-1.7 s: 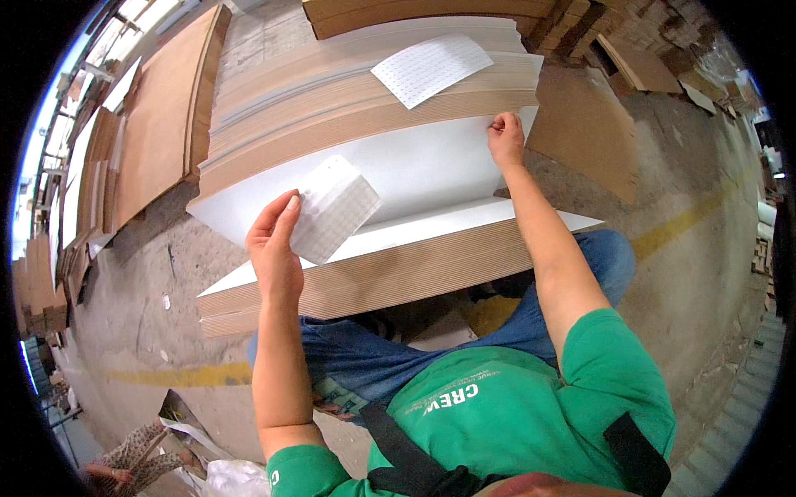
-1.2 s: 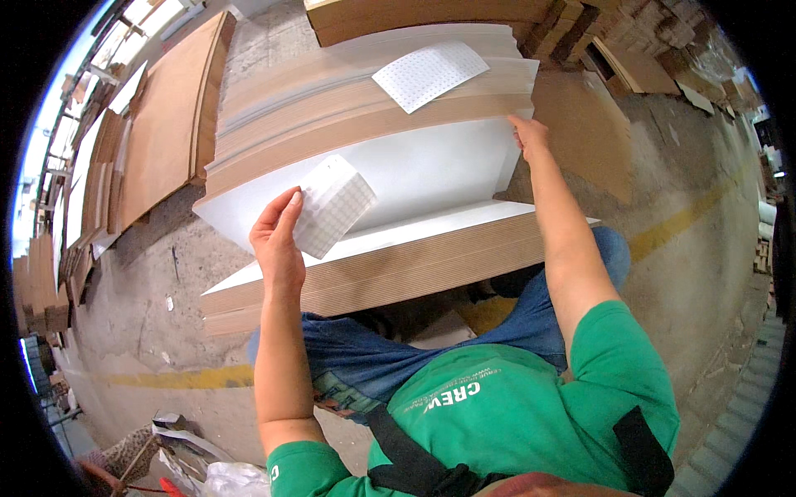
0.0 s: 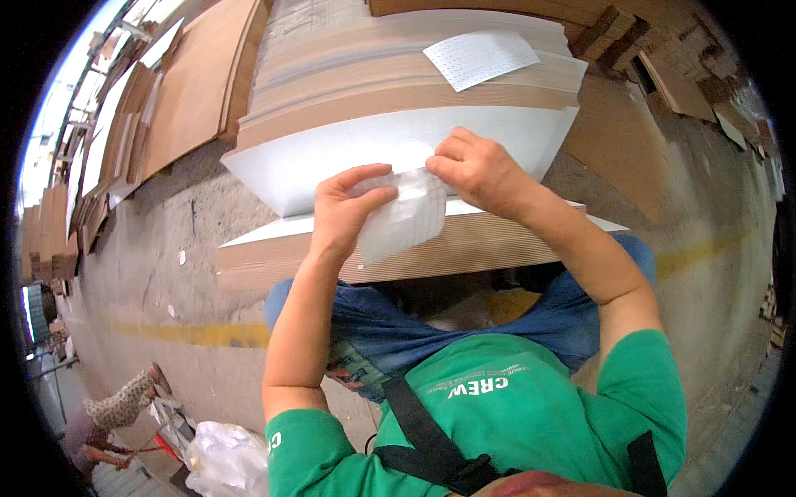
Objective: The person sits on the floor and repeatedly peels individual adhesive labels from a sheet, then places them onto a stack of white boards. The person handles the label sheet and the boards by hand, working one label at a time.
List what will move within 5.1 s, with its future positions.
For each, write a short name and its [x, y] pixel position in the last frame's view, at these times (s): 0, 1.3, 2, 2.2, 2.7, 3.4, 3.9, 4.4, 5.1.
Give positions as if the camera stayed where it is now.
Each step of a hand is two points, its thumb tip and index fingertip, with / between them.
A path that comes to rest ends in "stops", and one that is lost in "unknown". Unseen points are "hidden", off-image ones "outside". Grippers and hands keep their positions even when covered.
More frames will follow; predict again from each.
white sheet of round adhesive labels: [403, 209] [399, 196] [396, 195] [393, 187] [395, 204] [382, 184] [356, 161] [404, 172] [422, 180]
thin white board: [400, 134] [426, 145] [427, 147] [430, 148] [404, 213] [404, 213] [404, 213] hidden hidden
thin white board: hidden hidden hidden hidden [439, 139] [392, 132] [420, 171] [289, 231] [289, 231]
left hand: [393, 194]/[389, 171] [378, 180]/[378, 164] [374, 181]/[371, 166] [367, 173]/[366, 156] [351, 169]/[349, 154] [363, 170]/[362, 155] [348, 162]/[345, 145] [401, 193]/[385, 152] [410, 192]/[406, 171]
right hand: [443, 173]/[437, 165] [552, 110]/[555, 120] [551, 110]/[555, 122] [560, 119]/[564, 126] [537, 126]/[543, 117] [558, 111]/[558, 112] [575, 132]/[573, 133] [495, 161]/[488, 139] [439, 183]/[436, 158]

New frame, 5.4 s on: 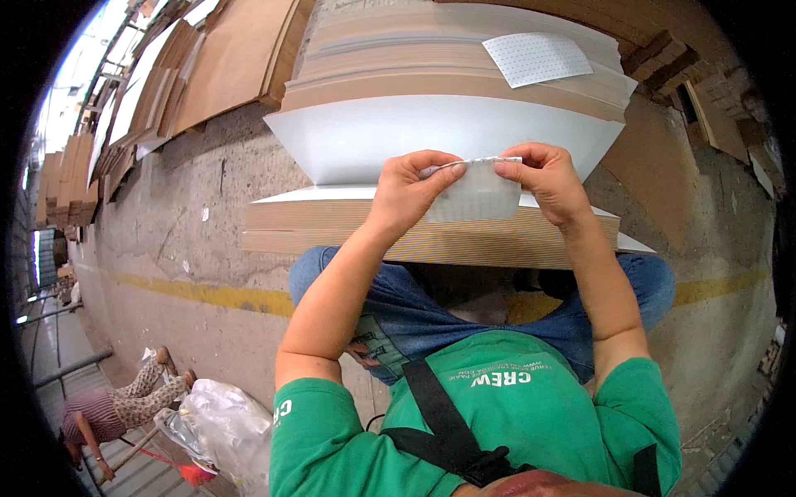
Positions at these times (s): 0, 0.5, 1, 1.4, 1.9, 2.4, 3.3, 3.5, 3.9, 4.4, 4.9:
white sheet of round adhesive labels: [475, 184] [474, 187] [477, 182] [475, 181] [463, 209] [476, 214] [464, 179] [460, 173] [432, 143] stops
thin white board: [445, 134] [445, 134] [445, 134] [445, 134] [445, 134] [445, 134] [445, 134] [478, 131] [486, 140] [493, 185] [493, 185]
left hand: [462, 173]/[461, 168] [448, 168]/[449, 160] [439, 162]/[443, 154] [450, 168]/[450, 151] [456, 181]/[463, 164] [448, 185]/[457, 164] [427, 170]/[423, 145] [424, 168]/[419, 142] [392, 150]/[385, 124] [379, 142]/[378, 123] [383, 143]/[382, 125]
right hand: [501, 167]/[499, 157] [521, 164]/[515, 152] [527, 156]/[517, 148] [510, 153]/[509, 137] [454, 167]/[444, 159] [457, 181]/[451, 173] [595, 132]/[599, 139] [597, 122]/[600, 130] [610, 142]/[613, 152] [586, 130]/[593, 128] [602, 121]/[604, 131]

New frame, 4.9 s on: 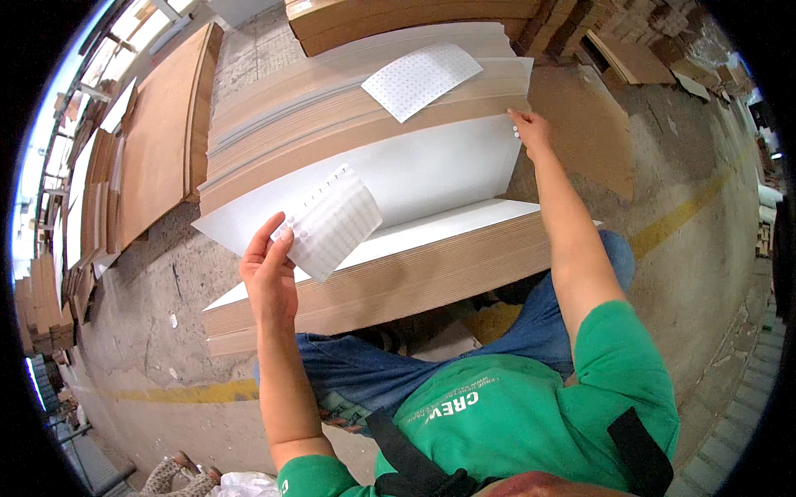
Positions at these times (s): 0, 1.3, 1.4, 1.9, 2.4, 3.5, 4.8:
white sheet of round adhesive labels: [331, 222] [336, 225] [336, 223] [327, 220] [332, 227] [315, 225] [368, 272]
thin white board: [388, 176] [400, 235] [400, 235] [400, 235] hidden hidden hidden
thin white board: hidden [392, 172] [395, 170] [397, 185] [392, 239] [392, 239] hidden
thin white board: hidden hidden hidden hidden [389, 174] [380, 192] [481, 217]
left hand: [285, 238]/[280, 217] [287, 234]/[283, 216] [289, 232]/[285, 215] [280, 234]/[278, 215] [276, 231]/[275, 217] [284, 242]/[267, 216] [335, 244]/[339, 225]
right hand: [509, 112]/[514, 121] [521, 114]/[527, 119] [528, 109]/[531, 117] [541, 127]/[544, 132] [502, 124]/[506, 119] [539, 123]/[540, 128] [373, 231]/[368, 226]

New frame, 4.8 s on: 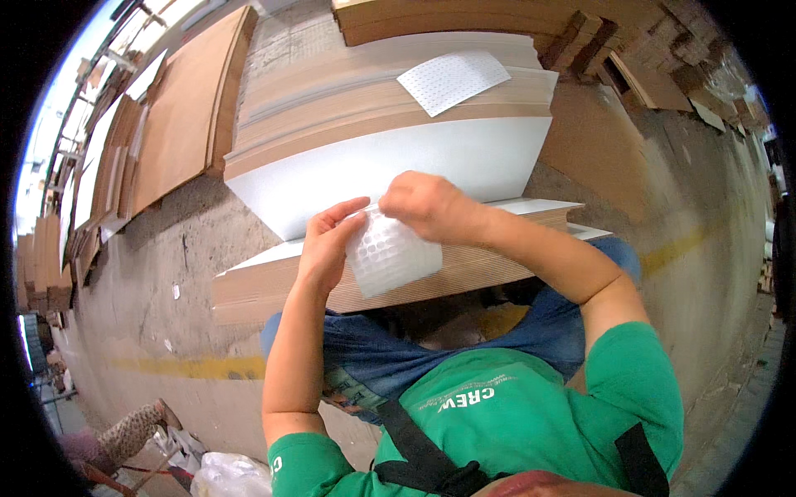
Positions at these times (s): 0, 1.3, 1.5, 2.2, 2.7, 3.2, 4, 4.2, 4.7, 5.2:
white sheet of round adhesive labels: [391, 248] [382, 220] [373, 212] [382, 216] [378, 212] [388, 243] [380, 213] [374, 213] [381, 221] [377, 214]
thin white board: [398, 162] [429, 167] [434, 208] [434, 208] [434, 208] hidden hidden hidden hidden hidden
thin white board: hidden hidden [428, 153] [431, 151] [431, 163] [433, 211] [433, 211] [433, 211] hidden hidden
thin white board: hidden hidden hidden hidden hidden [424, 152] [428, 157] [429, 187] [425, 215] [425, 215]
thin white board: hidden hidden hidden hidden hidden hidden hidden [428, 139] [428, 139] [418, 154]
left hand: [363, 217]/[367, 201] [356, 211]/[358, 200] [347, 207]/[348, 197] [354, 211]/[355, 200] [350, 207]/[351, 197] [348, 210]/[349, 202] stops
right hand: [401, 208]/[397, 203] [562, 136]/[566, 142] [570, 141]/[572, 141] [549, 118]/[549, 125] [560, 134]/[564, 140] [521, 128]/[526, 125] [555, 126]/[557, 132] [572, 149]/[575, 152] [522, 124]/[526, 119] [542, 117]/[548, 123]

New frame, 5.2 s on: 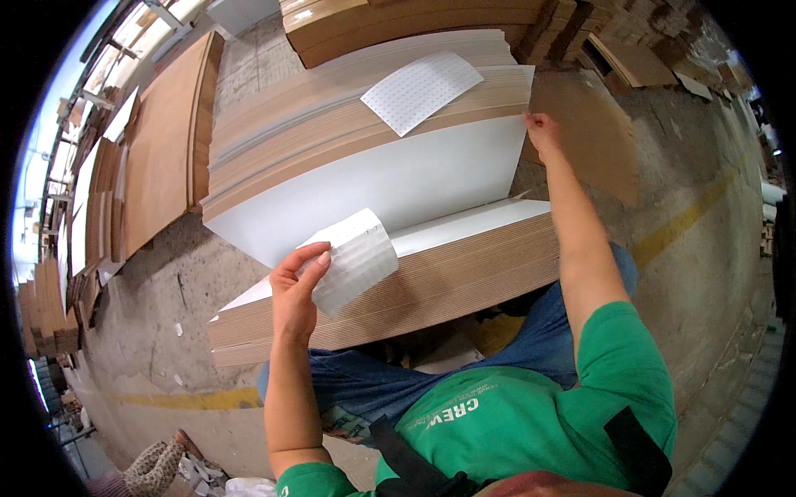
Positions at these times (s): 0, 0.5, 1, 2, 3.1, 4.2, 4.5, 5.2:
white sheet of round adhesive labels: [352, 257] [336, 252] [345, 269] [363, 278] [362, 273] [358, 263] [351, 258] [369, 268]
thin white board: [391, 181] [402, 218] [410, 246] [410, 246] [410, 246] hidden hidden hidden
thin white board: hidden [348, 196] [348, 196] [348, 196] [398, 190] [406, 239] [406, 239] hidden
thin white board: hidden hidden hidden hidden hidden [393, 179] [394, 185] [271, 320]
left hand: [326, 258]/[328, 247] [317, 260]/[314, 244] [337, 266]/[329, 246] [333, 259]/[333, 244] [337, 258]/[338, 247] [331, 258]/[332, 247] [324, 257]/[325, 245] [363, 282]/[349, 245]
right hand: [524, 115]/[531, 121] [552, 156]/[554, 159] [375, 234]/[370, 224] [432, 172]/[431, 169] [539, 128]/[544, 133] [521, 113]/[529, 116] [528, 119]/[533, 124] [413, 260]/[396, 219]

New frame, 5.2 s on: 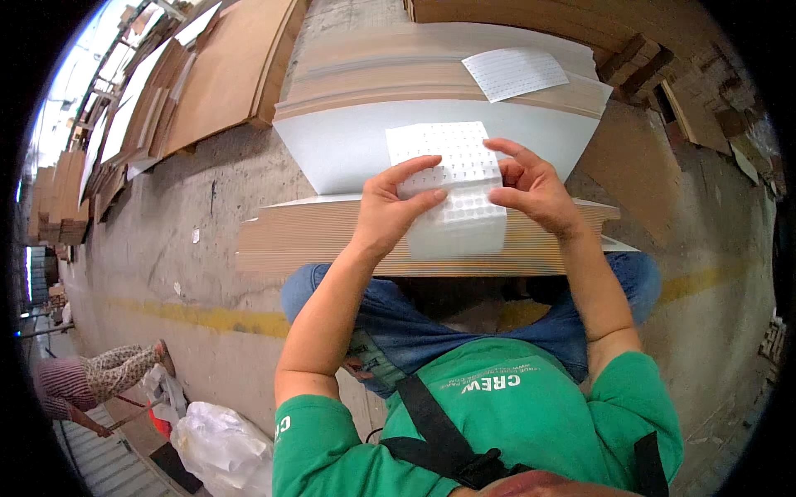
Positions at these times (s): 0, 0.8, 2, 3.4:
white sheet of round adhesive labels: [453, 186] [458, 201] [449, 226] [456, 207]
left hand: [444, 197]/[439, 162] [445, 193]/[443, 187] [440, 202]/[443, 187] [429, 197]/[425, 174]
right hand: [497, 189]/[488, 153] [483, 185]/[478, 179] [447, 193]/[441, 187] [591, 122]/[592, 130]

